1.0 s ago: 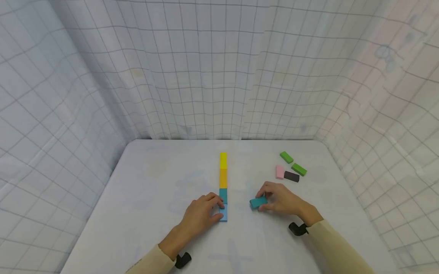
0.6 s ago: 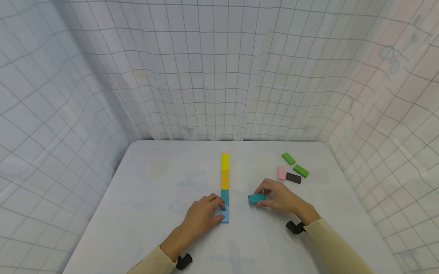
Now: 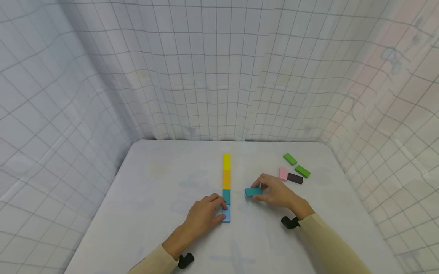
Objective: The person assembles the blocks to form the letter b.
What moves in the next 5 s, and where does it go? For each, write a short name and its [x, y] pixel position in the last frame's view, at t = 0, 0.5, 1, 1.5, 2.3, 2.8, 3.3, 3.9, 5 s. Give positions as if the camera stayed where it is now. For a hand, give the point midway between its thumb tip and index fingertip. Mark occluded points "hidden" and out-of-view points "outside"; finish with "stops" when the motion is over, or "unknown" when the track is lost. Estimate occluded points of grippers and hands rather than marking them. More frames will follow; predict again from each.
teal block: [253, 192] [247, 188] [245, 184] [242, 183] [239, 182] stops
right hand: [246, 195] [240, 190] [236, 187] [234, 185] [231, 183] stops

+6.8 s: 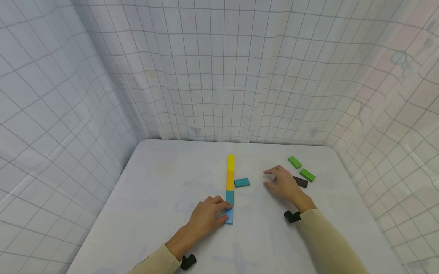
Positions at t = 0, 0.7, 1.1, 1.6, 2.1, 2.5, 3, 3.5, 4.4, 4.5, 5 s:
pink block: [287, 177] [287, 177] [287, 177] [287, 177] [287, 176] [287, 177] [286, 178] [282, 179] [270, 183] [270, 183] [266, 183]
right hand: [257, 178] [269, 174] [273, 175] [276, 176] [278, 176] [278, 177] [276, 178] [273, 180] [260, 184] [260, 183] [256, 183]

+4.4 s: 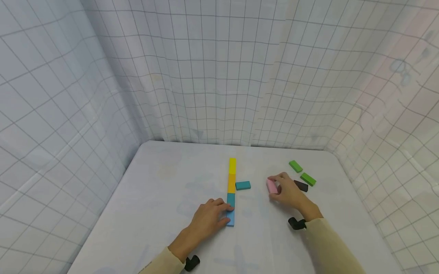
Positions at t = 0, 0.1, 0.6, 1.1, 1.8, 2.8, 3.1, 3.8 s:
pink block: [272, 186] [271, 187] [267, 186] [264, 186] [260, 186] stops
right hand: [262, 187] [261, 186] [257, 187] [254, 187] stops

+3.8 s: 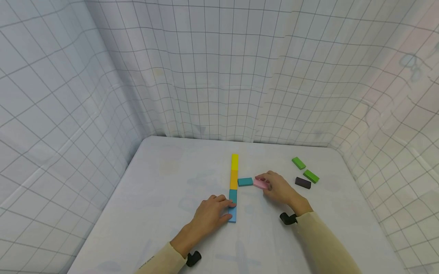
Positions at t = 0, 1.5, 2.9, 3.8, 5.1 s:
black block: [303, 183] [303, 183] hidden [303, 183] [295, 187]
right hand: [253, 184] [253, 184] [276, 183] [290, 185] [285, 188]

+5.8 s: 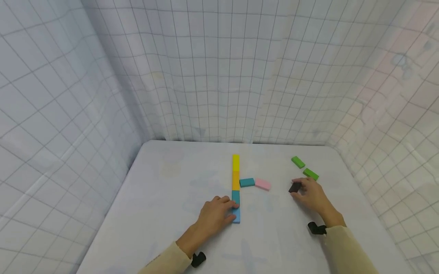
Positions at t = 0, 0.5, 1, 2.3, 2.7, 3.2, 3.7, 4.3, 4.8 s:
black block: [296, 186] [296, 187] [294, 187] [282, 191] [279, 192] [277, 195] [273, 197] stops
right hand: [285, 188] [285, 189] [284, 189] [273, 192] [270, 193] [268, 195] [266, 198] stops

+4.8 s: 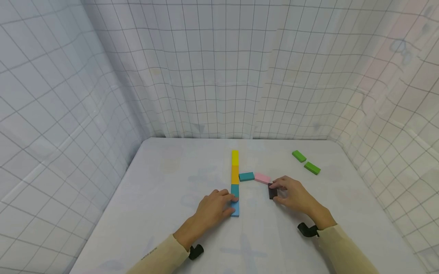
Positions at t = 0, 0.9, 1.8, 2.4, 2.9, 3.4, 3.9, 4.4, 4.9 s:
green block: [312, 168] [312, 168] [312, 168] [312, 168] [312, 168] [312, 168] [311, 170] [305, 172] [303, 173]
right hand: [265, 194] [265, 194] [271, 184] [284, 172] [293, 167] [298, 167] [299, 170] [297, 173] [297, 175]

